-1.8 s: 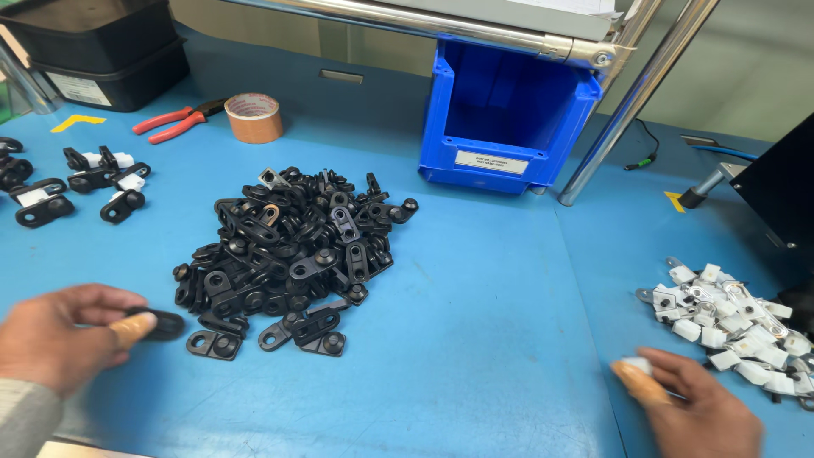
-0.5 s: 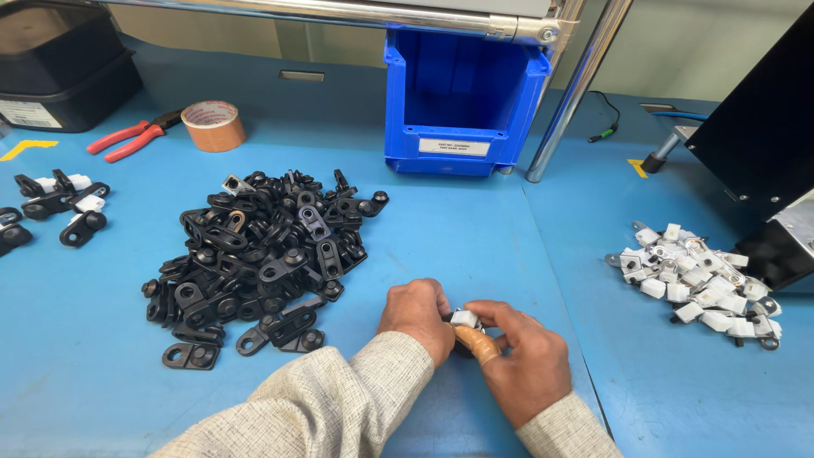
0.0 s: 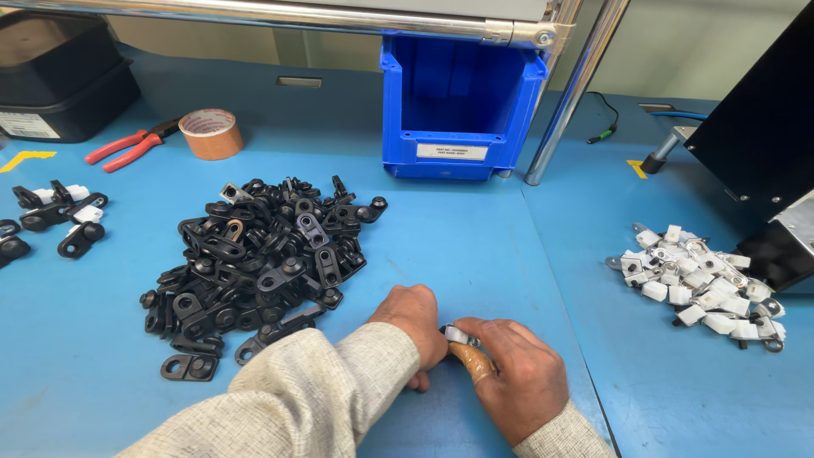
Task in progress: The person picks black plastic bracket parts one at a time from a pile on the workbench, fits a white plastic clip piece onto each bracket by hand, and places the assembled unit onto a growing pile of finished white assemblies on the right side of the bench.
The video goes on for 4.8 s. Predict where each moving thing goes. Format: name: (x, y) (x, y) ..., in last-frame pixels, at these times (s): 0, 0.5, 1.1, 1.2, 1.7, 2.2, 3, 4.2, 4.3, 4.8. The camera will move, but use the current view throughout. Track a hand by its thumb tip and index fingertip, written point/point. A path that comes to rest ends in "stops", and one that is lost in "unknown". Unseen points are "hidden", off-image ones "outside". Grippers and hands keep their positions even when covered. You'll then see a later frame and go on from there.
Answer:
black plastic bracket: (445, 335) (442, 335) (451, 332) (450, 331) (461, 349) (460, 322) (452, 316) (451, 316) (450, 317) (446, 321)
white plastic clip: (458, 335) (455, 339) (461, 322) (462, 318) (464, 315) (469, 300) (456, 308) (455, 322) stops
left hand: (433, 344)/(426, 355) (433, 333)/(432, 344) (449, 354)/(439, 356) (446, 351)/(438, 351) (450, 323)/(448, 340) (462, 318)/(456, 305) (456, 330)/(453, 291) (463, 343)/(457, 310) (464, 342)/(455, 314) (458, 346)/(448, 323)
right hand: (465, 350)/(464, 324) (473, 352)/(453, 324) (472, 335)/(459, 311) (475, 333)/(457, 309) (468, 326)/(464, 306) (474, 316)/(468, 291) (476, 311)/(467, 314) (478, 347)/(470, 339) (485, 344)/(471, 332) (485, 337)/(472, 332)

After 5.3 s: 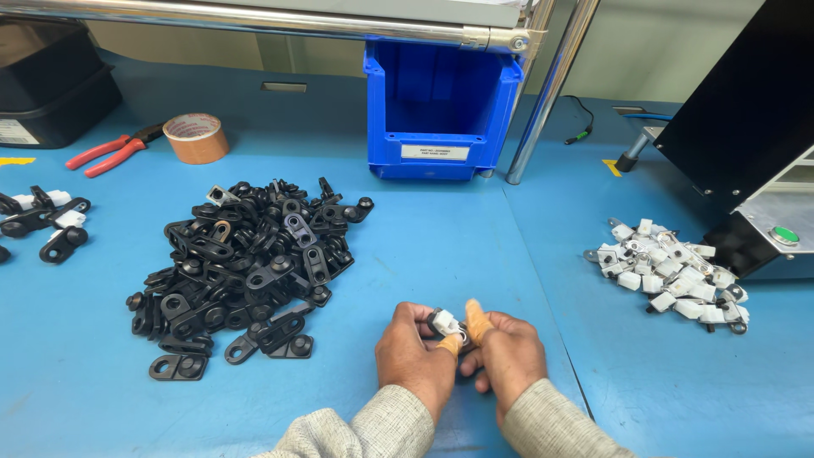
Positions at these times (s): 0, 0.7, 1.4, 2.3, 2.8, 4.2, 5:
black plastic bracket: (438, 322) (469, 320) (451, 304) (460, 330) (460, 324) (461, 323) (427, 317)
white plastic clip: (446, 323) (470, 321) (450, 305) (460, 337) (457, 332) (465, 327) (431, 310)
left hand: (454, 339)/(435, 323) (466, 326)/(461, 324) (454, 313)/(450, 315) (469, 343)/(456, 339) (462, 335)/(451, 336) (471, 336)/(461, 331) (434, 339)/(435, 300)
right hand: (483, 336)/(462, 327) (494, 282)/(476, 306) (476, 301)/(463, 309) (466, 307)/(463, 315) (477, 297)/(471, 320) (484, 332)/(471, 305) (458, 325)/(450, 302)

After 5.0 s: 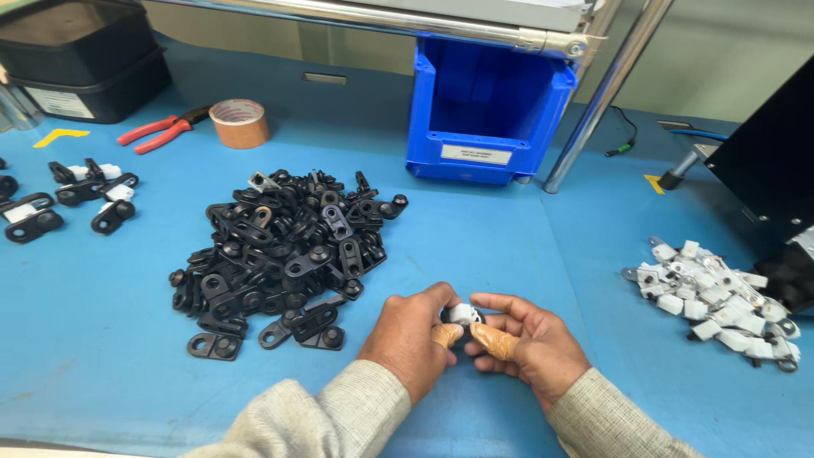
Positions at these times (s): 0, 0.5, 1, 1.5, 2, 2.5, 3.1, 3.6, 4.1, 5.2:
black plastic bracket: (458, 321) (100, 214) (43, 219) stops
white plastic clip: (464, 314) (80, 203) (22, 216) stops
black plastic bracket: (308, 261) (308, 261) (308, 261) (311, 258) (314, 256) (441, 310) (462, 327) (469, 332) (452, 322) (457, 311)
white plastic clip: (646, 277) (646, 277) (651, 275) (528, 326) (508, 312) (505, 317) (501, 306) (479, 312) (469, 313) (466, 300)
left hand: (459, 344)/(462, 304) (82, 222)/(72, 189) (212, 232)/(205, 198) (322, 246)/(321, 221) (312, 278)/(316, 245) (443, 333)/(443, 295) (449, 318)/(436, 314) (459, 327)/(447, 328) (444, 322)/(442, 332) (460, 324)/(442, 330)
right hand: (483, 332)/(474, 307) (488, 332)/(479, 324) (646, 288)/(654, 266) (505, 319)/(516, 303) (498, 325)/(512, 310) (503, 336)/(506, 304) (494, 320)/(502, 303) (485, 332)/(483, 296) (477, 332)/(473, 308) (471, 319)/(458, 291)

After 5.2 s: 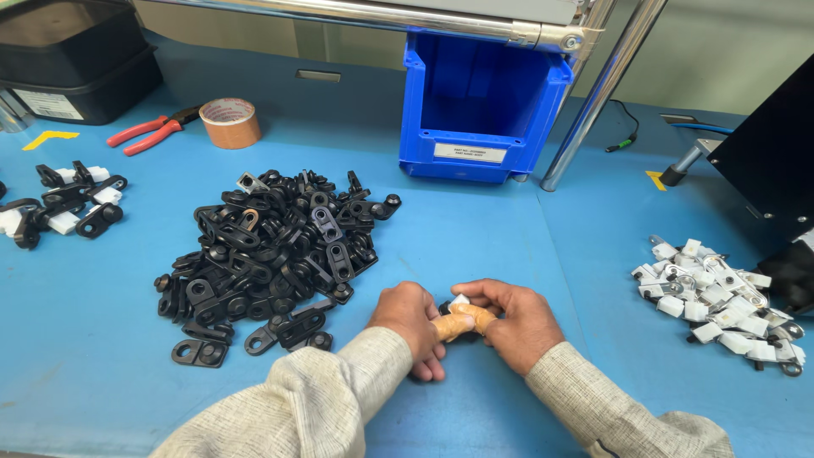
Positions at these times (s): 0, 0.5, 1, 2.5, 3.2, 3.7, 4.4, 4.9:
black plastic bracket: (452, 313) (457, 332) (455, 316) (444, 321) (450, 335) (447, 320) (448, 320) (435, 315)
white plastic clip: (459, 303) (460, 301) (462, 296) (455, 313) (444, 325) (445, 322) stops
left hand: (456, 325)/(437, 332) (443, 309)/(443, 310) (454, 315)/(450, 295) (457, 346)/(449, 351) (451, 347)/(447, 313) (450, 345)/(444, 310) (450, 345)/(443, 298) (447, 338)/(440, 306)
right hand: (467, 320)/(454, 292) (464, 313)/(460, 293) (470, 314)/(463, 284) (451, 320)/(459, 314) (460, 320)/(460, 333) (468, 318)/(463, 328) (460, 331)/(456, 333) (468, 319)/(457, 325)

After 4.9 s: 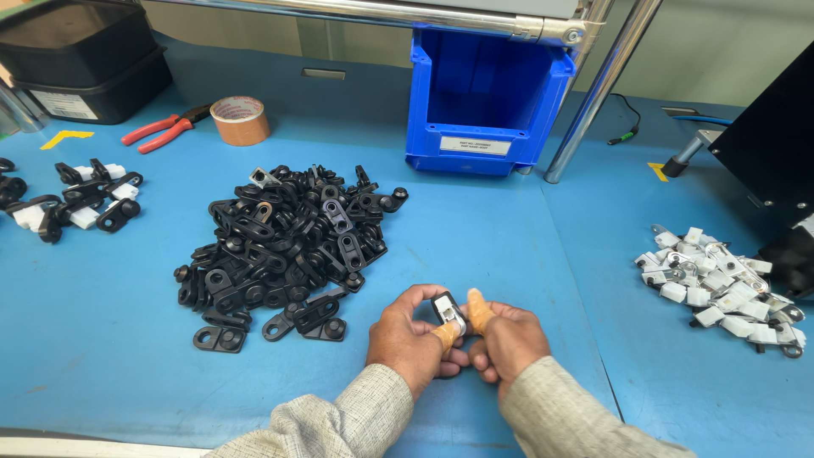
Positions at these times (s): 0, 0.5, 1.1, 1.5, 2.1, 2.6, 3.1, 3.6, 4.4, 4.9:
black plastic bracket: (443, 305) (442, 304) (434, 305) (462, 331) (458, 318) (453, 315) (450, 306) (444, 287) (399, 303) (112, 221)
white plastic clip: (446, 309) (443, 307) (436, 309) (463, 323) (461, 324) (458, 318) (455, 306) (444, 288) (400, 301) (91, 222)
left hand: (454, 327)/(447, 297) (454, 319)/(437, 293) (449, 323)/(432, 302) (463, 316)/(449, 315) (467, 326)/(457, 324) (461, 320)/(454, 318) (458, 309)/(452, 313) (445, 289)/(442, 303) (406, 315)/(396, 290) (117, 243)/(59, 195)
right hand: (475, 310)/(464, 315) (481, 309)/(469, 322) (461, 312)/(458, 320) (474, 310)/(470, 325) (486, 307)/(474, 310) (478, 304)/(473, 310) (472, 295)/(467, 302) (461, 342)/(447, 309) (444, 299)/(437, 295) (505, 311)/(501, 305)

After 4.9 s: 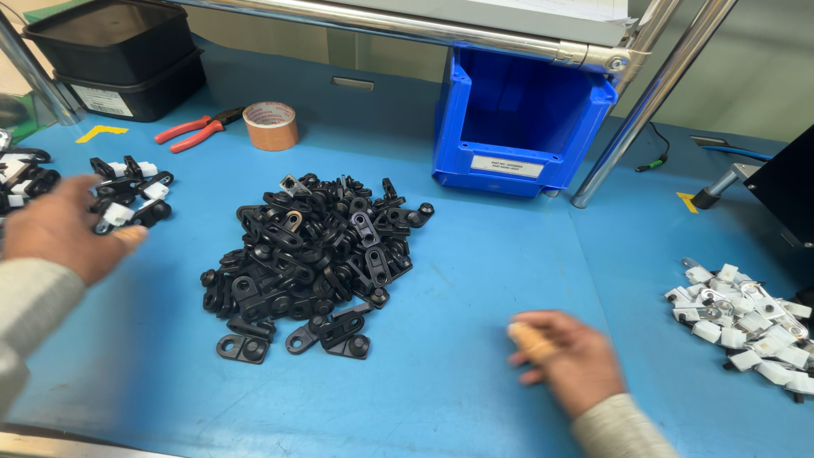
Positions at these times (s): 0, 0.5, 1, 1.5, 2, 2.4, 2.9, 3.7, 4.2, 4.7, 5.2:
pile of white clips: (745, 324) (732, 318) (697, 339) (658, 326) (655, 327) (650, 327) (636, 327) stops
black plastic bracket: (341, 329) (341, 329) (341, 329) (341, 329) (341, 329) (341, 329) (341, 329) (341, 329) (339, 318) (439, 349) (466, 355)
white plastic clip: hidden hidden hidden hidden (599, 330) (599, 330) (574, 331) (524, 333) (486, 335) (509, 329) (493, 329)
left hand: (139, 238)/(88, 187) (222, 295)/(209, 272) (214, 297)/(209, 279) (219, 301)/(211, 279) (225, 302)/(215, 280) (225, 301)/(214, 281) (223, 298)/(207, 277) (264, 291)/(264, 268) (337, 349)/(336, 306) (428, 364)/(432, 340) (455, 352)/(447, 329)
right hand: (523, 335)/(518, 328) (715, 263)/(741, 274) (760, 312)/(776, 316) (697, 307)/(704, 301) (701, 280)/(701, 282) (676, 257)/(654, 262) (620, 267)/(608, 252) (509, 354)/(523, 319) (481, 357)/(468, 316) (511, 343)/(509, 314) (493, 341)/(493, 313)

